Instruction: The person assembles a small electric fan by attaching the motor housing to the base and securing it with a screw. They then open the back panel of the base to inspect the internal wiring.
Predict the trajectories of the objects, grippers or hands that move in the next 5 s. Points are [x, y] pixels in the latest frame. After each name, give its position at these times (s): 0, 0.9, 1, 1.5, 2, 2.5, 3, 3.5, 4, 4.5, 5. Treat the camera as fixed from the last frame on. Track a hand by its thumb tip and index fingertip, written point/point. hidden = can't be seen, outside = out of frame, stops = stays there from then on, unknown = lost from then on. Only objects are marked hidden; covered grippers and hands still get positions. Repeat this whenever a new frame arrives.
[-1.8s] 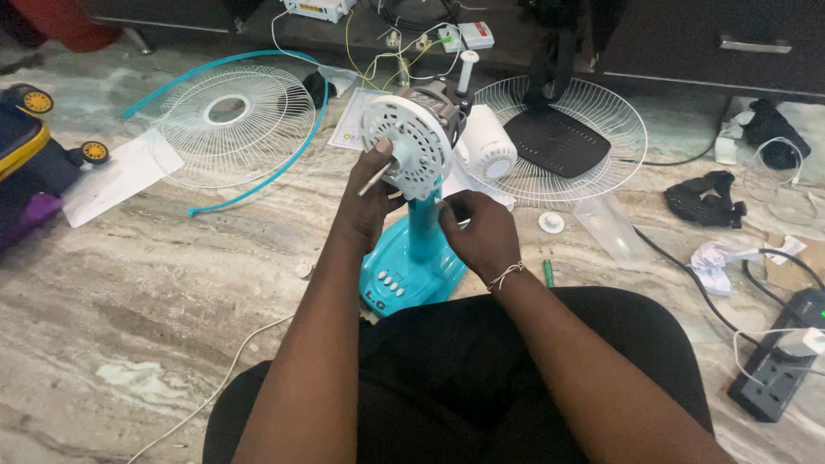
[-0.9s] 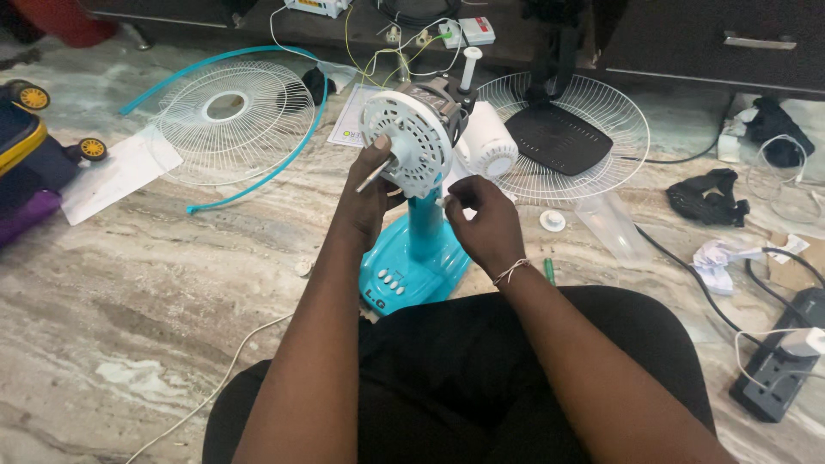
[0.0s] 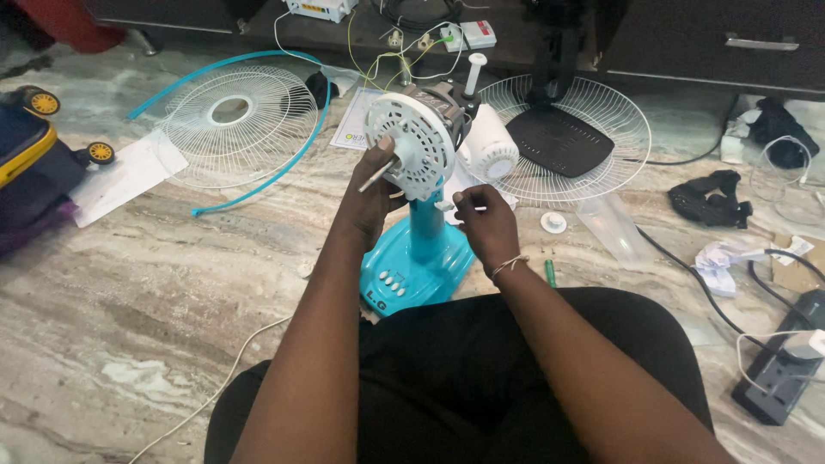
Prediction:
white fan motor head: [415, 139] [414, 137] [414, 138] [415, 139] [413, 132] [460, 109] [453, 111] [466, 110] [458, 108] stops
teal fan base with stand: [416, 263] [416, 263] [416, 263] [416, 263] [416, 263] [419, 259] [414, 259] [422, 261] [399, 250] [388, 253] [397, 255]
left hand: [384, 145]/[405, 141] [384, 142]/[403, 141] [381, 143]/[401, 141] [385, 143]/[403, 142] [378, 132]/[399, 139] [429, 130]/[430, 135] [422, 140]/[430, 145] [436, 200]/[406, 155] [442, 217]/[405, 184] [451, 213]/[410, 186] [468, 221]/[417, 194]
right hand: [454, 194]/[460, 196] [452, 208]/[444, 209] [451, 202]/[448, 214] [433, 208]/[450, 205] [437, 193]/[446, 188] [424, 204]/[445, 192] [407, 207]/[471, 151] [433, 148]/[470, 118] [436, 148]/[443, 124] [442, 144]/[445, 124] [455, 147]/[455, 127]

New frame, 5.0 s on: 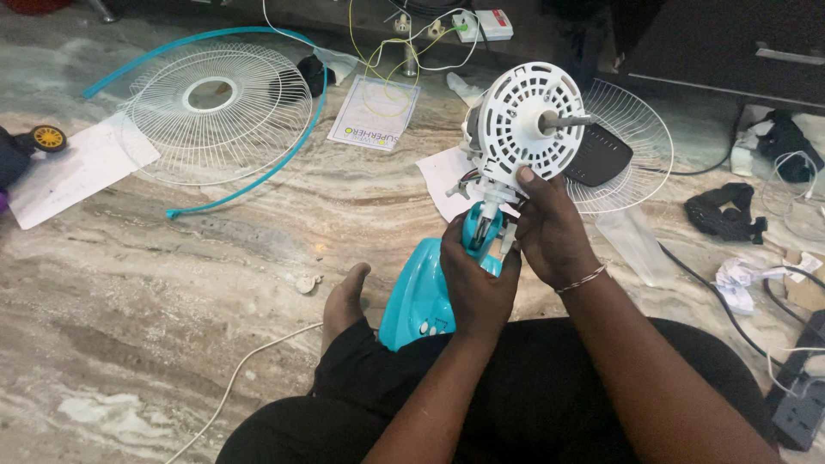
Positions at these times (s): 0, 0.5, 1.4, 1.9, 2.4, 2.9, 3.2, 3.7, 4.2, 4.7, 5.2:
white fan motor head: [526, 126] [473, 121] [469, 116] [472, 118] [468, 118] [468, 117] [467, 118] [465, 120] [465, 115] [468, 119] [470, 123]
teal fan base with stand: [432, 286] [423, 286] [434, 290] [436, 291] [437, 291] [441, 291] [443, 294] [443, 296] [444, 295] [448, 298] [450, 300]
white wing knob screw: [508, 237] [508, 237] [508, 237] [508, 237] [508, 237] [483, 234] [485, 236] [479, 239] [480, 232] [488, 241] [484, 240]
left hand: [517, 251]/[461, 220] [495, 238]/[436, 219] [492, 238]/[441, 209] [494, 240]/[443, 210] [487, 242]/[439, 209] [476, 240]/[439, 204] [476, 242]/[440, 208] [477, 242]/[441, 211] [478, 244]/[442, 210] [479, 247]/[437, 206] [482, 251]/[439, 206]
right hand: [525, 174]/[515, 147] [492, 167]/[463, 164] [475, 174]/[487, 138] [480, 172]/[473, 146] [508, 189]/[505, 169] [487, 260]/[484, 224] [487, 254]/[483, 222] [483, 234]/[478, 224] [484, 214]/[482, 226] [485, 245]/[490, 231] [488, 225]/[494, 258]

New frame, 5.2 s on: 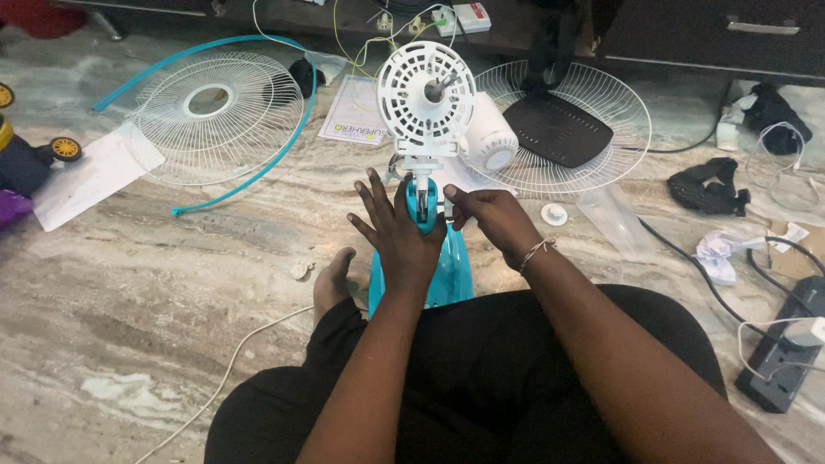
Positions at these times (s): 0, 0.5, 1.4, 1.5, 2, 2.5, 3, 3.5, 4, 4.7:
right hand: [450, 194]/[459, 226] [444, 221]/[451, 197] [455, 217]/[456, 194] [451, 210]/[455, 200] [452, 194]/[467, 202] [454, 196]/[453, 205] [455, 193]/[462, 208] [446, 189]/[456, 217] [447, 217]/[455, 197] [456, 192]/[460, 194]

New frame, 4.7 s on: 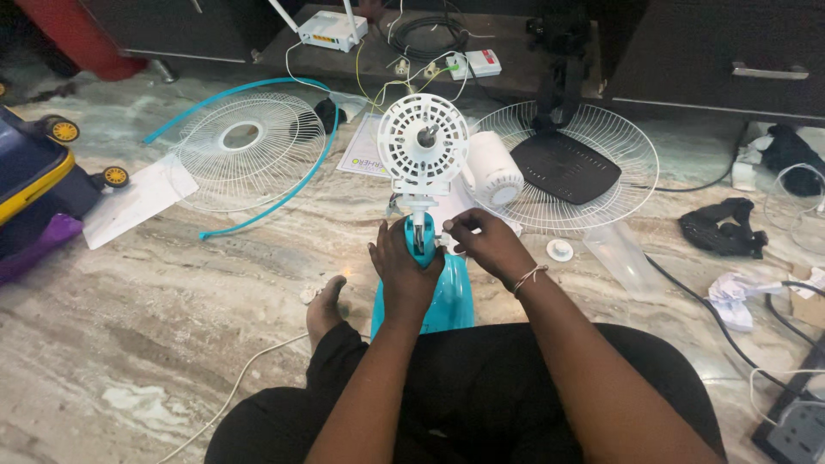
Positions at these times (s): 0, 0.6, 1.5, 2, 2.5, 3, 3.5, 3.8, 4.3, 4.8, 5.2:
left hand: [443, 252]/[403, 219] [438, 252]/[400, 216] [436, 249]/[398, 214] [440, 247]/[398, 216] [440, 249]/[399, 216] [437, 248]/[399, 215] [435, 249]/[394, 216] [430, 254]/[402, 215] [428, 238]/[403, 224] stops
right hand: [448, 226]/[453, 227] [446, 222]/[451, 247] [443, 220]/[452, 242] [441, 243]/[452, 234] [444, 226]/[455, 227] [446, 224]/[441, 236] [441, 237]/[444, 231] [450, 222]/[443, 230] [445, 250]/[441, 218] [447, 219]/[455, 243] [445, 254]/[448, 231]

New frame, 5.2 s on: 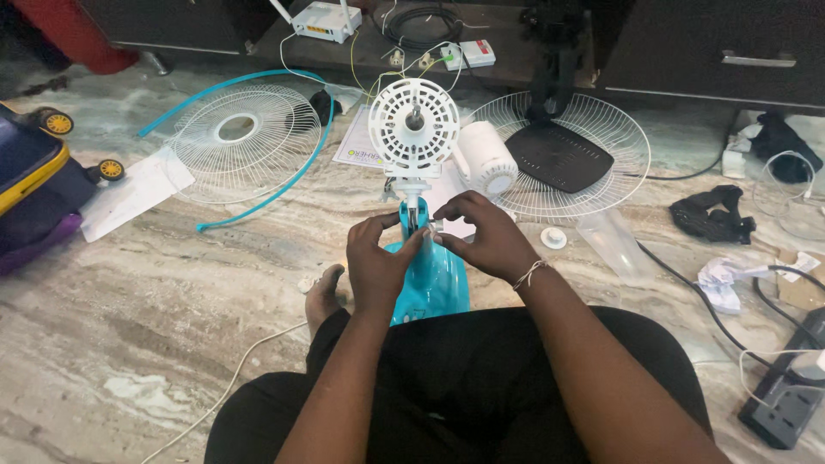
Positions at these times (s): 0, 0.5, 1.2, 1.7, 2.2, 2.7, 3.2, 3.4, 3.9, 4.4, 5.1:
white fan motor head: [414, 128] [417, 131] [414, 130] [413, 129] [416, 129] [417, 129] [412, 129] [411, 128] [410, 131] [410, 129] [473, 106]
teal fan base with stand: [425, 280] [427, 284] [427, 282] [426, 283] [428, 283] [431, 283] [431, 283] [432, 282] [431, 283] [432, 278] [401, 262]
left hand: [424, 233]/[401, 219] [424, 238]/[400, 227] [425, 239]/[402, 225] [420, 240]/[398, 227] [423, 238]/[399, 224] [426, 240]/[401, 228] [426, 238]/[401, 226] [426, 238]/[401, 226] [425, 238]/[398, 227] [442, 227]/[393, 204] [458, 208]/[435, 169]
right hand: [441, 242]/[443, 220] [445, 216]/[444, 220] [451, 229]/[440, 212] [445, 216]/[443, 229] [440, 236]/[440, 214] [444, 211]/[446, 203] [452, 234]/[440, 207] [448, 239]/[439, 208] [440, 223]/[443, 222] [438, 206]/[441, 232] [546, 99]/[484, 117]

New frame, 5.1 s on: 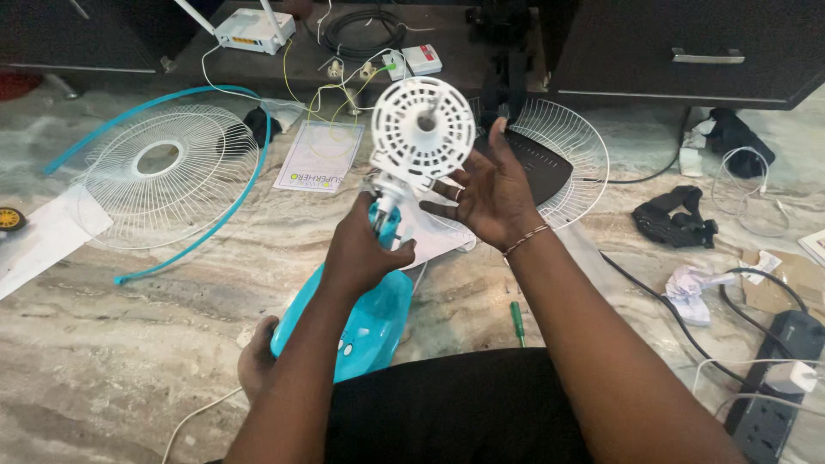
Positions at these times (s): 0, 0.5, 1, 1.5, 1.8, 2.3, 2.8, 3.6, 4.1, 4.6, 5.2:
white fan motor head: [423, 130] [452, 169] [445, 196] [442, 215] [448, 220] [451, 220] [445, 224] [459, 241] [464, 234] [457, 242] [427, 279]
teal fan base with stand: [355, 313] [251, 237] [250, 244] [258, 234] [265, 237] [267, 234] [263, 243] [264, 249] [272, 236] [259, 251] [236, 259]
left hand: [416, 246]/[387, 202] [381, 240]/[383, 187] [374, 252]/[381, 206] [376, 252]/[384, 208] [380, 244]/[384, 201] [385, 258]/[361, 212] [389, 239]/[356, 243] [340, 237]/[355, 239] [354, 243]/[365, 231] [339, 233]/[356, 242] [339, 246]/[325, 274]
right hand: [503, 124]/[437, 141] [508, 148]/[468, 181] [477, 194]/[450, 197] [482, 209]/[465, 212] [487, 217]/[468, 215] [491, 219]/[471, 217] [489, 227]/[471, 224] [499, 231]/[475, 221] [494, 221]/[470, 213] [474, 203]/[436, 220] [438, 237]/[425, 246]

